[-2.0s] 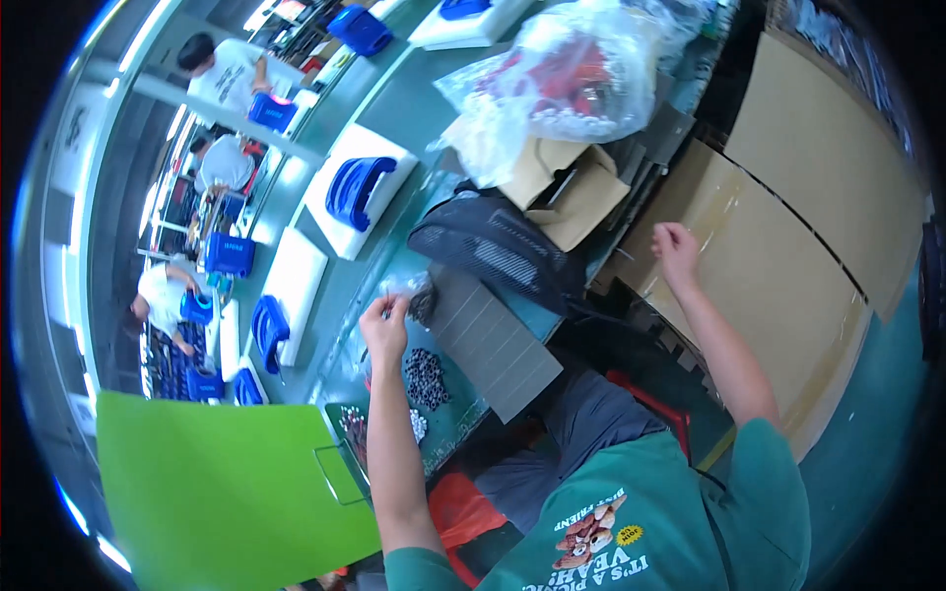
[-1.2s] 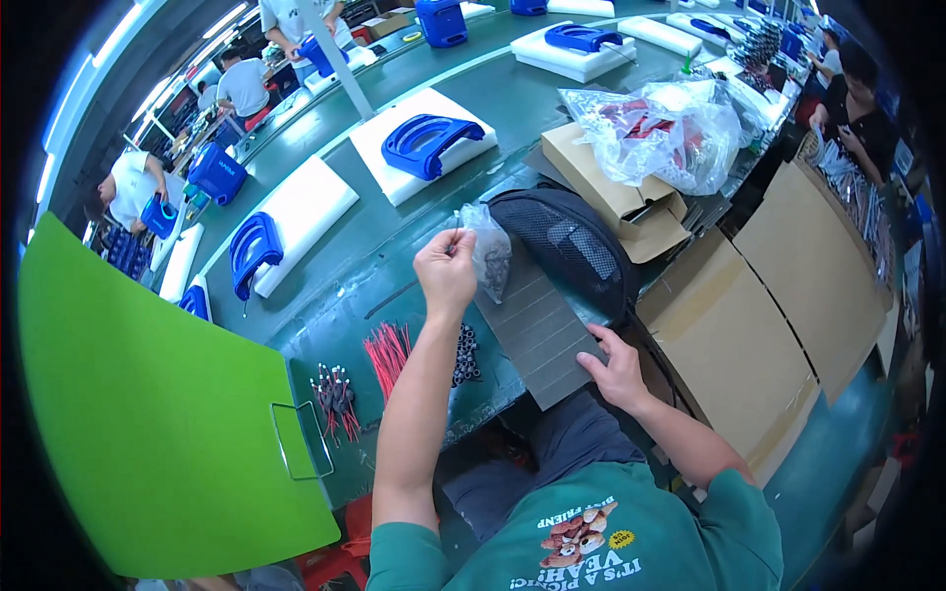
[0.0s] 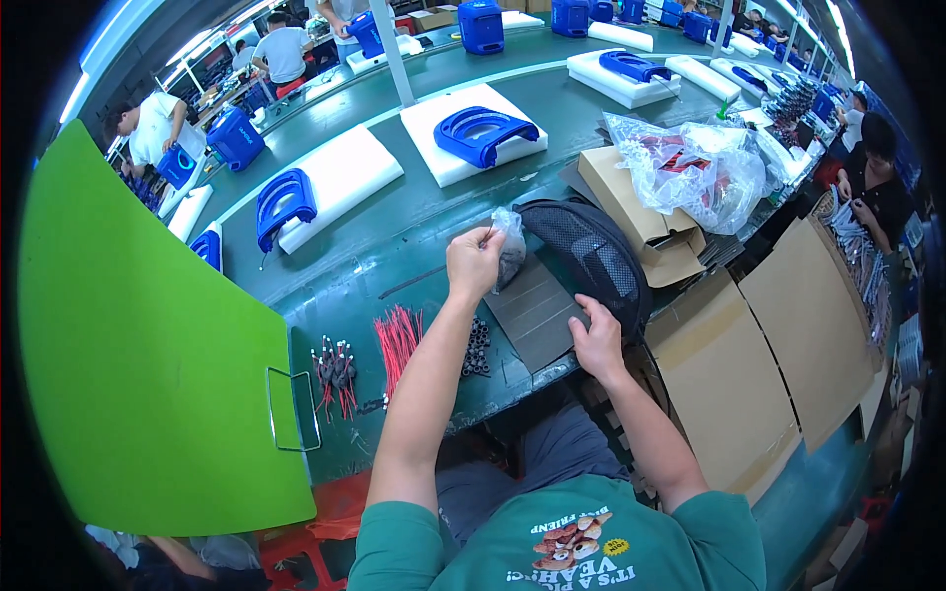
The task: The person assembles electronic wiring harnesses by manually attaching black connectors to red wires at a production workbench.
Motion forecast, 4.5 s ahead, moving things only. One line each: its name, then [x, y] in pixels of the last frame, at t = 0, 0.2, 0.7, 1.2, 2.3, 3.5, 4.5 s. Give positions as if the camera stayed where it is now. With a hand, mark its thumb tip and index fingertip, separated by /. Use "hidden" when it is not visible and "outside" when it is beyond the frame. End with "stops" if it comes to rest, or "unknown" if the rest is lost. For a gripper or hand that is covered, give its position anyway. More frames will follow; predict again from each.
red wire with black sleeve and white plug: hidden hidden hidden [534, 397] [504, 370] [489, 393] [473, 415]
gray foam tape strip: hidden hidden hidden hidden hidden [532, 409] [499, 418]
left hand: [501, 232]/[496, 231] [495, 237]/[485, 226] [512, 349]/[510, 346] [538, 394]/[535, 389] [512, 371]/[507, 354] [483, 396]/[492, 375] [468, 417]/[479, 407]
right hand: [573, 319]/[579, 298] [579, 322]/[585, 302] [558, 332]/[557, 321] [539, 358]/[534, 353] [530, 369]/[533, 362] [534, 392]/[533, 381] [514, 415]/[507, 393]

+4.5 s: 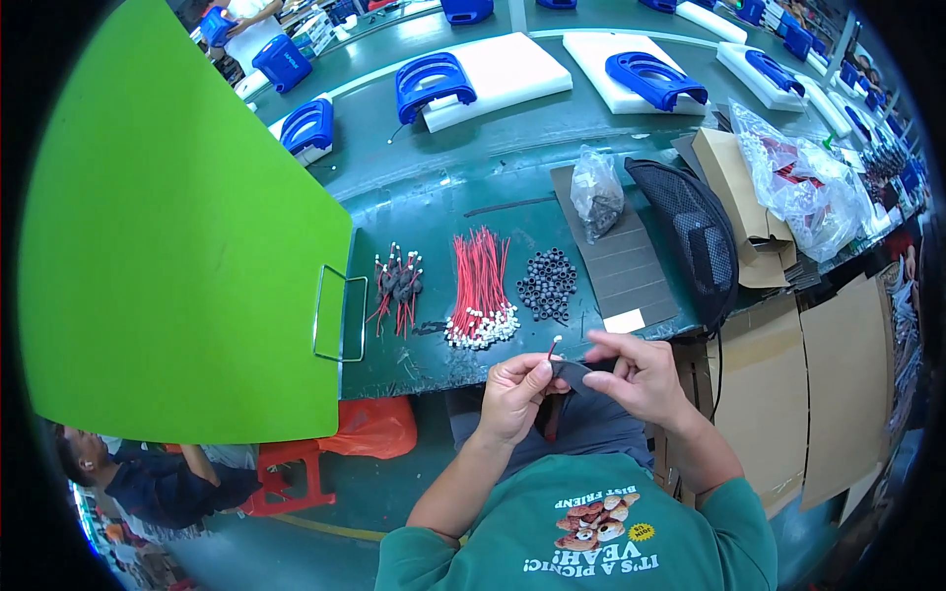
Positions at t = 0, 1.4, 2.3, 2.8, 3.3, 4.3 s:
red wire with black sleeve and white plug: [550, 363] [556, 364] [574, 359] [578, 370] [573, 379] [452, 385]
left hand: [544, 365]/[558, 357] [547, 361]/[551, 353] [550, 355]/[571, 379] [561, 364]/[577, 358] [564, 376]/[571, 374] [446, 350]/[453, 355]
right hand: [594, 374]/[594, 349] [584, 369]/[583, 355] [592, 356]/[603, 334] [594, 373]/[598, 323] [582, 378]/[582, 341] [531, 358]/[535, 345]

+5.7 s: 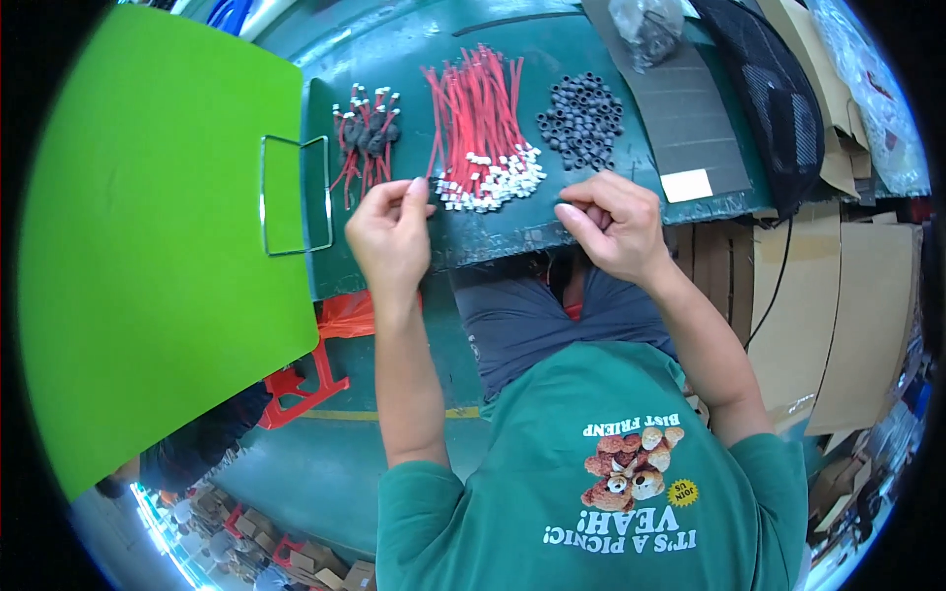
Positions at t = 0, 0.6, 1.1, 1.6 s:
red wire with white plug: [435, 145] [644, 205] [753, 252] [715, 284]
left hand: [423, 179]/[419, 183] [588, 275]/[582, 264] [602, 201]/[605, 188] [609, 180]/[600, 174]
right hand: [570, 208]/[575, 200] [666, 175]/[641, 152] [763, 232]/[748, 221] [716, 261]/[702, 259]

